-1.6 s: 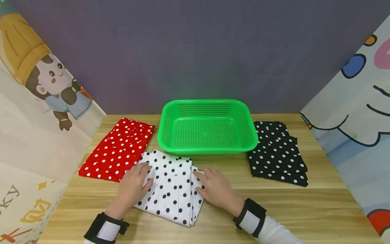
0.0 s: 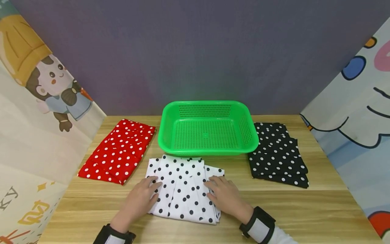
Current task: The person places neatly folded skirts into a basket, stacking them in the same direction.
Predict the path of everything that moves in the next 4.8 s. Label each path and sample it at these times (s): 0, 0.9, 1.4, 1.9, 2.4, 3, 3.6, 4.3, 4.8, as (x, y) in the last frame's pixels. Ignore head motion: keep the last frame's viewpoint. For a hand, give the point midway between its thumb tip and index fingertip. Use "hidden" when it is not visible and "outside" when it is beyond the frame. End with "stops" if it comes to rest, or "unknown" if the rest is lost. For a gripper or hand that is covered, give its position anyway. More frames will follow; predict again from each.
white skirt with black polka dots: (185, 190) (202, 190) (207, 189) stops
left hand: (161, 191) (178, 196) (184, 196) (186, 195) (186, 187) (180, 182) stops
right hand: (207, 190) (226, 187) (231, 187) (233, 187) (237, 180) (245, 180) stops

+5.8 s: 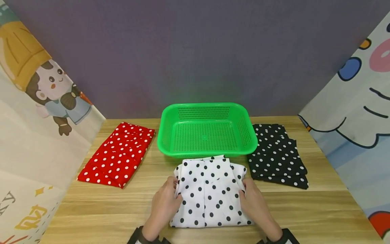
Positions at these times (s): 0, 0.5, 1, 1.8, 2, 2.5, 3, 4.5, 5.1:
white skirt with black polka dots: (210, 193) (210, 185) (209, 168) (208, 148) (209, 144) (208, 133) (208, 126) (207, 129) (207, 132)
left hand: (179, 190) (178, 184) (177, 165) (178, 143) (179, 138) (179, 127) (180, 119) (183, 120) (186, 123)
right hand: (244, 188) (246, 184) (246, 166) (242, 143) (242, 139) (241, 128) (238, 120) (232, 123) (231, 129)

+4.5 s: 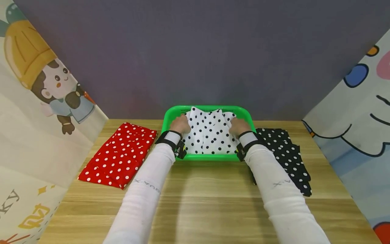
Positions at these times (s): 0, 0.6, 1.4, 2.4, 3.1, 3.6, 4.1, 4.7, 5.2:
left hand: (186, 122) (188, 125) (189, 130) (188, 132) (186, 142) (183, 159) (180, 173) (180, 178) (187, 180)
right hand: (234, 126) (234, 133) (230, 131) (231, 129) (235, 145) (245, 160) (260, 166) (267, 157) (272, 153)

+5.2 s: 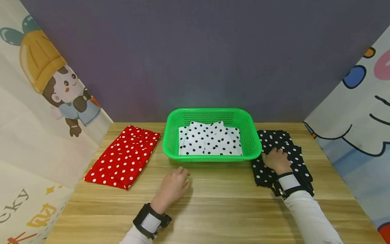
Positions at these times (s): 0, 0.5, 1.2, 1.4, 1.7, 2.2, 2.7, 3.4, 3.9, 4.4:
black skirt with white polka dots: (281, 161) (283, 162) (290, 167) (292, 169) (294, 171) (297, 178) (297, 185) (290, 192) (275, 194) (257, 195)
left hand: (190, 181) (194, 182) (194, 183) (194, 183) (194, 182) (196, 183) (199, 183) (202, 185) (209, 189) (216, 194)
right hand: (273, 154) (274, 156) (281, 160) (284, 161) (287, 165) (291, 173) (291, 183) (284, 193) (269, 196) (252, 198)

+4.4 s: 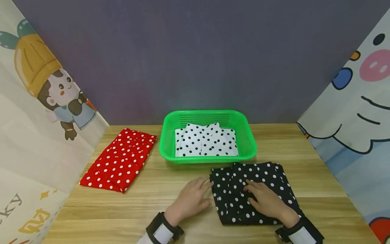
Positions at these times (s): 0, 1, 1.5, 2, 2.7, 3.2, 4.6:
black skirt with white polka dots: (254, 194) (229, 196) (220, 196) (213, 196) (207, 196) stops
left hand: (214, 194) (210, 205) (201, 205) (191, 205) (184, 201) (180, 189) (180, 191)
right hand: (248, 197) (225, 205) (224, 200) (240, 188) (235, 188) (240, 183) (239, 184)

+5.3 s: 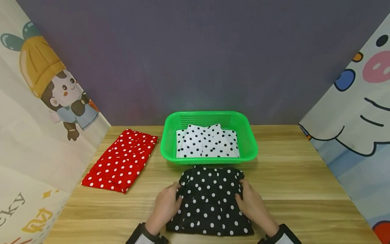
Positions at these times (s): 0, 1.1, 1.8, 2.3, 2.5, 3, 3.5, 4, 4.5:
black skirt with white polka dots: (210, 201) (213, 191) (212, 172) (211, 160) (211, 155) (210, 142) (211, 133) stops
left hand: (182, 195) (182, 191) (182, 170) (181, 158) (181, 152) (182, 137) (184, 128) stops
right hand: (242, 189) (248, 183) (246, 163) (244, 148) (243, 143) (243, 131) (241, 121) (240, 118) (237, 122)

